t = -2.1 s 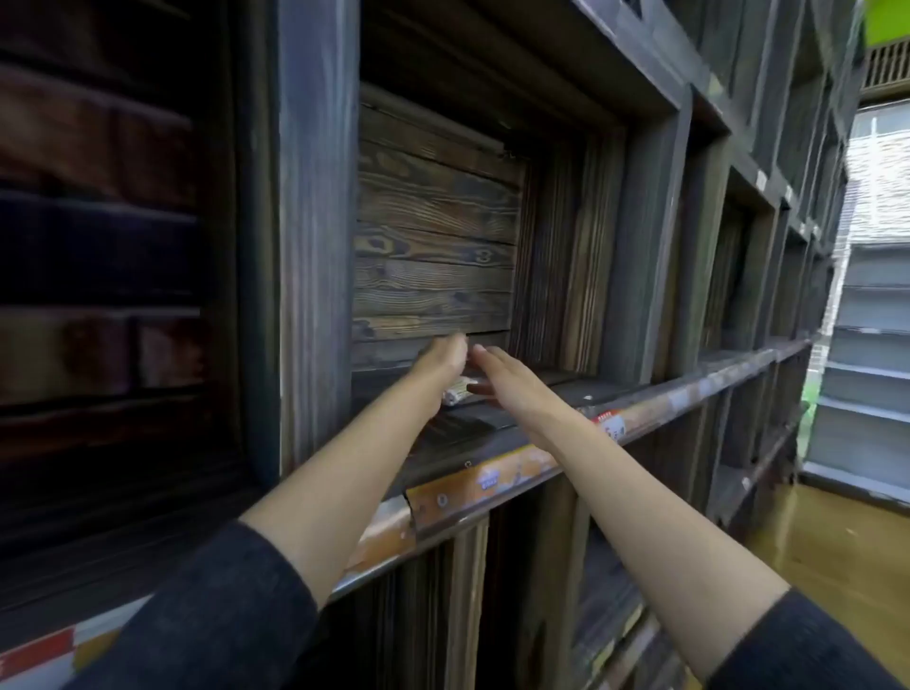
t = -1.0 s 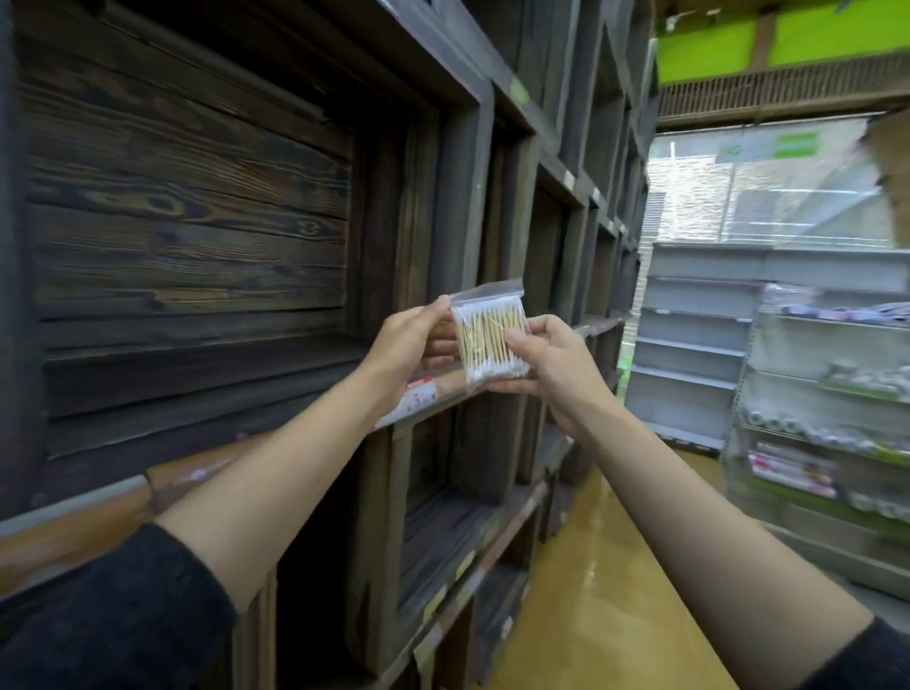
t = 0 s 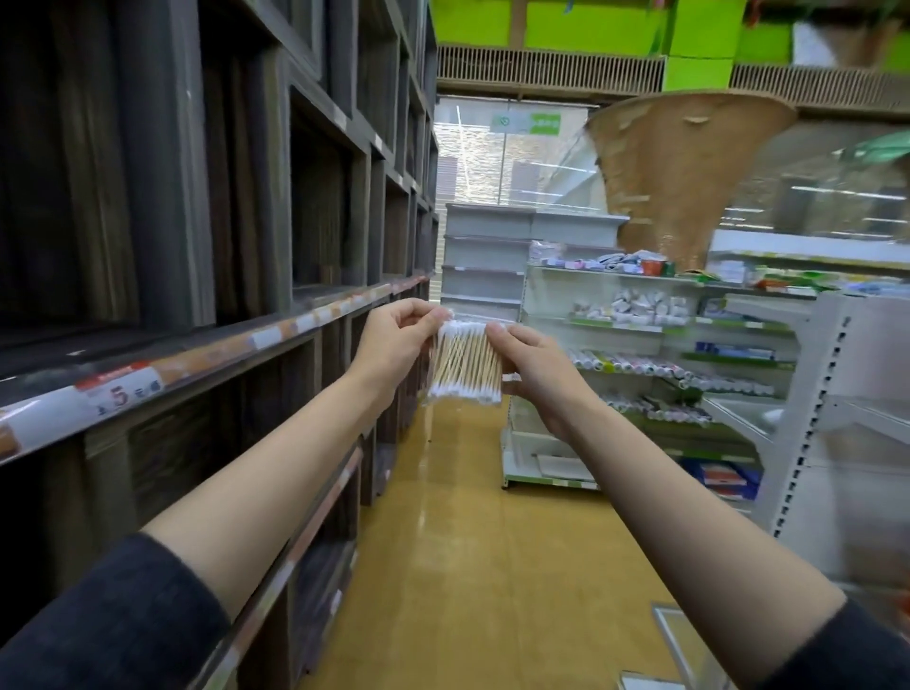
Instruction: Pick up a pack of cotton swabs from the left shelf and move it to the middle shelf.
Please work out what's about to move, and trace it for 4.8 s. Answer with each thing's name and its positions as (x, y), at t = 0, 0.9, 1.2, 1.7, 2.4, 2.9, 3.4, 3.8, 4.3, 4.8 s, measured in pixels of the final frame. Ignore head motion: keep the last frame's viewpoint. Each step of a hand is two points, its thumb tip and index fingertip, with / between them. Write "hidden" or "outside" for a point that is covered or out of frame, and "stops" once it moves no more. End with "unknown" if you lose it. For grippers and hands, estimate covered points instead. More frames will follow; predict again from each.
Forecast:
clear pack of cotton swabs: (468, 359) (461, 317) (496, 312) (553, 302) (542, 303) (519, 298) (509, 301) (529, 287) (552, 294) (544, 290)
left hand: (444, 312)/(451, 320) (452, 318)/(454, 307) (485, 302)/(489, 309) (542, 288)/(547, 297) (533, 292)/(539, 298) (511, 291)/(515, 294) (508, 297)/(511, 301) (522, 281)/(530, 286) (546, 291)/(548, 293) (539, 289)/(539, 288)
right hand: (487, 326)/(469, 339) (461, 318)/(464, 322) (491, 322)/(502, 310) (546, 310)/(557, 299) (539, 305)/(546, 300) (518, 298)/(523, 297) (513, 303)/(512, 301) (533, 283)/(536, 290) (557, 290)/(559, 297) (553, 286)/(547, 293)

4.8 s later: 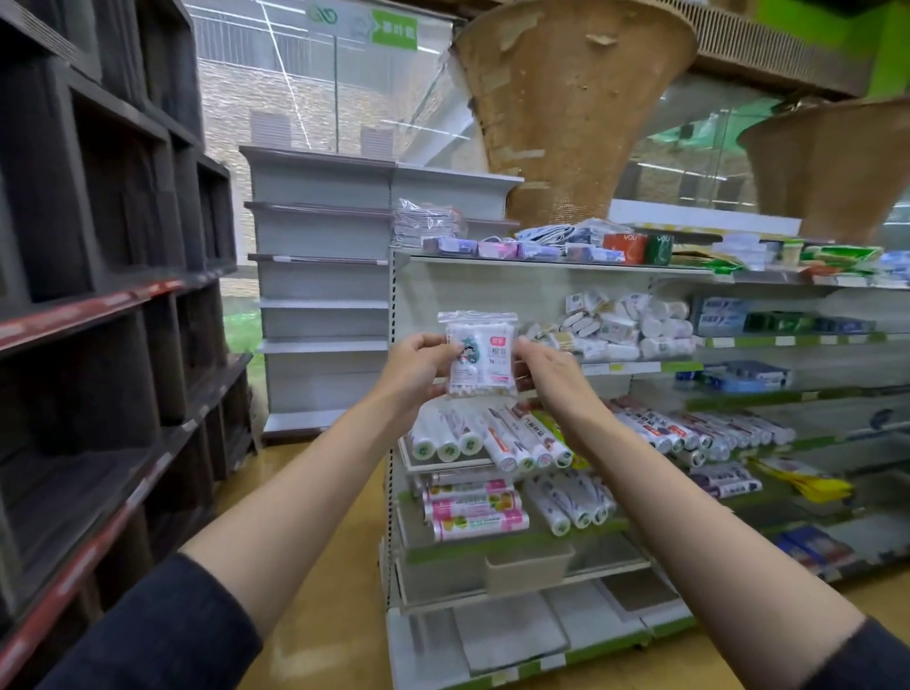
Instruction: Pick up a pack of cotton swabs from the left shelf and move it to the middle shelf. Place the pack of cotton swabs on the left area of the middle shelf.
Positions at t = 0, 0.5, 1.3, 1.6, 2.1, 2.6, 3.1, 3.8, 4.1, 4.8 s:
clear pack of cotton swabs: (479, 354) (468, 362) (547, 319) (526, 333) (492, 320) (464, 323) (447, 327) (413, 330) stops
left hand: (460, 350)/(459, 348) (454, 357)/(453, 353) (524, 317)/(527, 319) (520, 327)/(521, 330) (486, 312)/(485, 313) (456, 318)/(459, 319) (438, 323)/(436, 323) (404, 326)/(399, 324) stops
right hand: (517, 339)/(494, 370) (478, 363)/(482, 369) (553, 320)/(566, 320) (532, 334)/(540, 336) (503, 316)/(499, 322) (470, 321)/(475, 320) (455, 327)/(460, 325) (422, 331)/(423, 326) stops

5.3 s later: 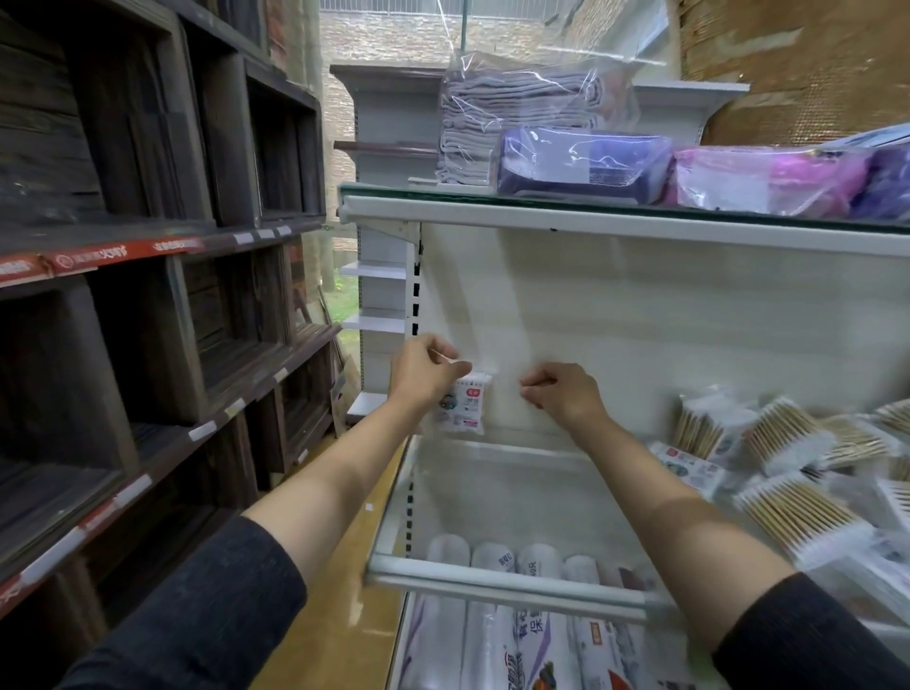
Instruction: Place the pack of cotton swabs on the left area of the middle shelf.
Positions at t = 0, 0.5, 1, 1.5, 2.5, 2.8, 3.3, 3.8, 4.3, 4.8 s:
clear pack of cotton swabs: (688, 468) (688, 468) (681, 470) (629, 442) (588, 409) (590, 411) (587, 411) (599, 408) (594, 410) (589, 398)
left hand: (468, 363)/(455, 357) (600, 397)/(602, 397) (661, 466)/(647, 442) (596, 428)/(610, 397) (563, 398)/(565, 382) (564, 402)/(566, 384) (563, 404)/(563, 389) (573, 400)/(572, 386) (568, 405)/(569, 397) (587, 413)/(580, 387)
right hand: (523, 391)/(522, 386) (650, 410)/(641, 405) (714, 463)/(696, 453) (643, 462)/(653, 424) (602, 420)/(604, 402) (603, 422)/(601, 404) (601, 424)/(596, 408) (612, 419)/(604, 396) (606, 420)/(596, 398) (610, 411)/(607, 402)

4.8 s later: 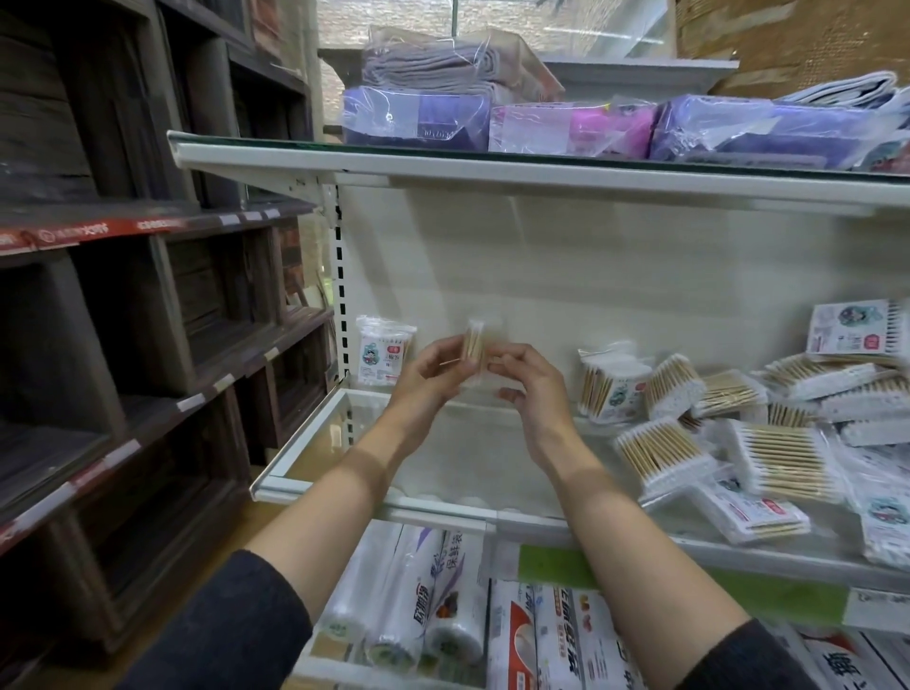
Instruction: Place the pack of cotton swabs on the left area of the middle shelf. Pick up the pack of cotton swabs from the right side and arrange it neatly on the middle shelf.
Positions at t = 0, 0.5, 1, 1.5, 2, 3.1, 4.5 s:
clear pack of cotton swabs: (473, 346) (478, 335) (473, 333) (470, 333) (466, 349) (372, 345) (376, 364)
left hand: (477, 362)/(475, 339) (451, 345)/(473, 342) (446, 341)/(466, 340) (446, 346)/(467, 340) (463, 356)/(485, 344) (356, 341)/(350, 332) (547, 359)/(542, 354)
right hand: (498, 360)/(490, 350) (504, 345)/(494, 349) (503, 343)/(493, 343) (503, 353)/(500, 345) (489, 366)/(484, 371) (388, 365)/(401, 355) (607, 349)/(615, 336)

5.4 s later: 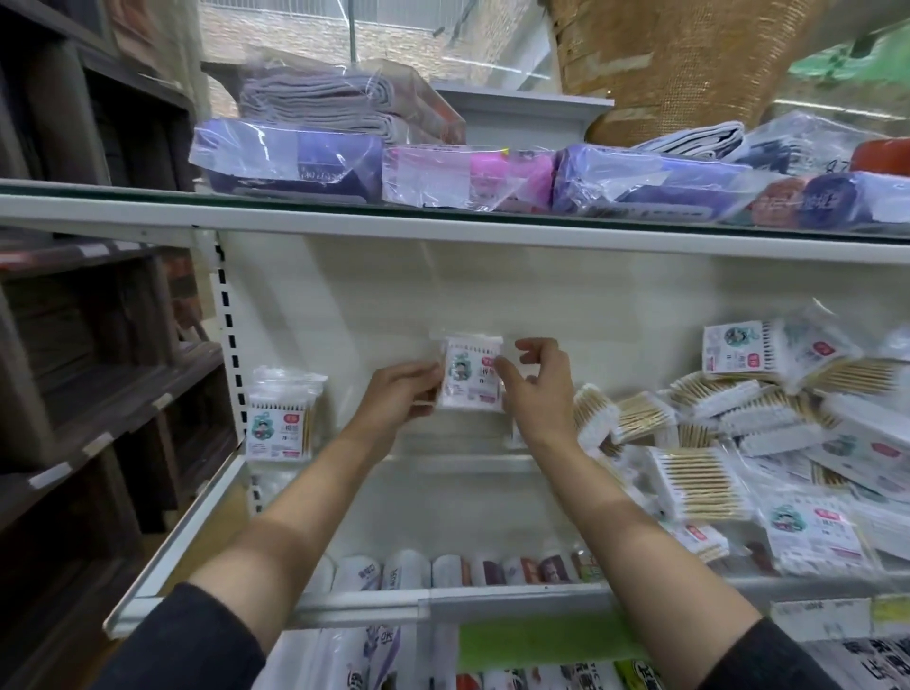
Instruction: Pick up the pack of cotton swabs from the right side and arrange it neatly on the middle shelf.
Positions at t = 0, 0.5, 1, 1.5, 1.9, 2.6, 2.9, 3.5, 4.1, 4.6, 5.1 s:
clear pack of cotton swabs: (471, 371) (443, 370) (439, 375) (440, 374) (435, 384) (450, 375) (443, 370) (430, 381) (424, 400) (415, 407) (272, 422)
left hand: (443, 372)/(453, 370) (414, 381)/(429, 374) (422, 376)/(427, 372) (419, 387)/(405, 382) (419, 391)/(413, 390) (426, 383)/(444, 384) (415, 377)/(438, 377) (424, 382)/(438, 379) (430, 393)/(423, 384) (409, 389)/(406, 381) (248, 403)/(246, 391)
right hand: (495, 358)/(513, 346) (467, 372)/(457, 381) (464, 380)/(466, 396) (466, 379)/(479, 396) (451, 399)/(458, 391) (454, 387)/(451, 386) (464, 382)/(462, 386) (455, 388)/(442, 393) (450, 397)/(446, 406) (434, 407)/(450, 404) (296, 421)/(307, 412)

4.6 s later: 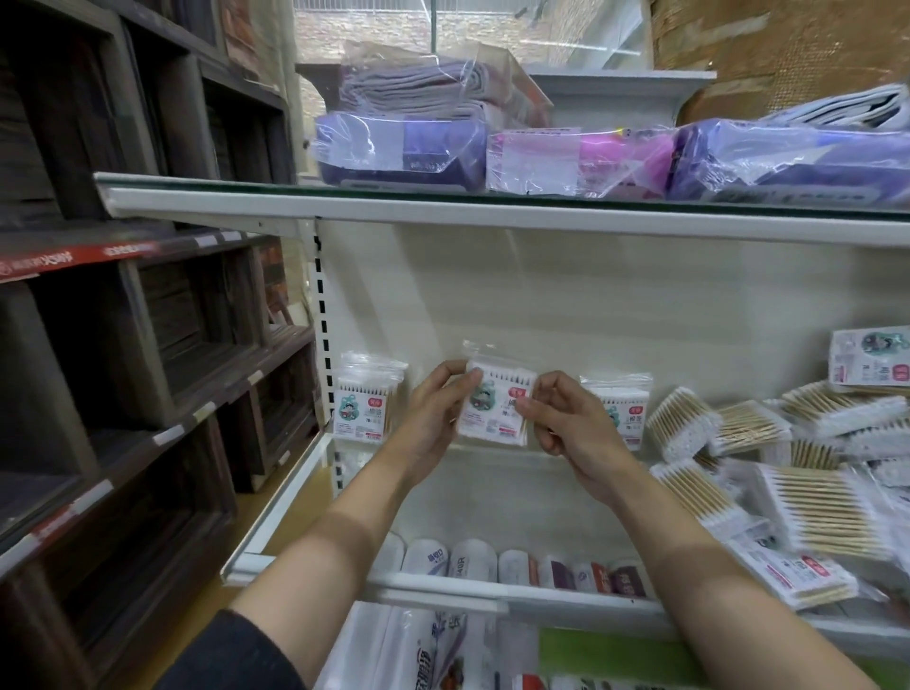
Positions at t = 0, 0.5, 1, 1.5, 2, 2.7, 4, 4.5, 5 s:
clear pack of cotton swabs: (496, 400) (357, 405) (355, 415) stops
clear pack of cotton swabs: (619, 410) (619, 410) (619, 410) (619, 410) (611, 405) (525, 367) (529, 382) (534, 380) (547, 378)
left hand: (490, 381)/(486, 373) (337, 386)/(335, 374) (340, 392)/(322, 371) (525, 394)/(519, 391) (611, 418)/(595, 418) (496, 367)/(511, 365) (506, 381)/(523, 380) (527, 410)/(522, 386) (518, 385)/(525, 381)
right hand: (514, 401)/(530, 399) (378, 405)/(389, 398) (379, 420)/(398, 411) (557, 401)/(554, 392) (631, 423)/(625, 400) (550, 364)/(521, 373) (565, 379)/(524, 381) (557, 384)/(549, 395) (560, 394)/(571, 384)

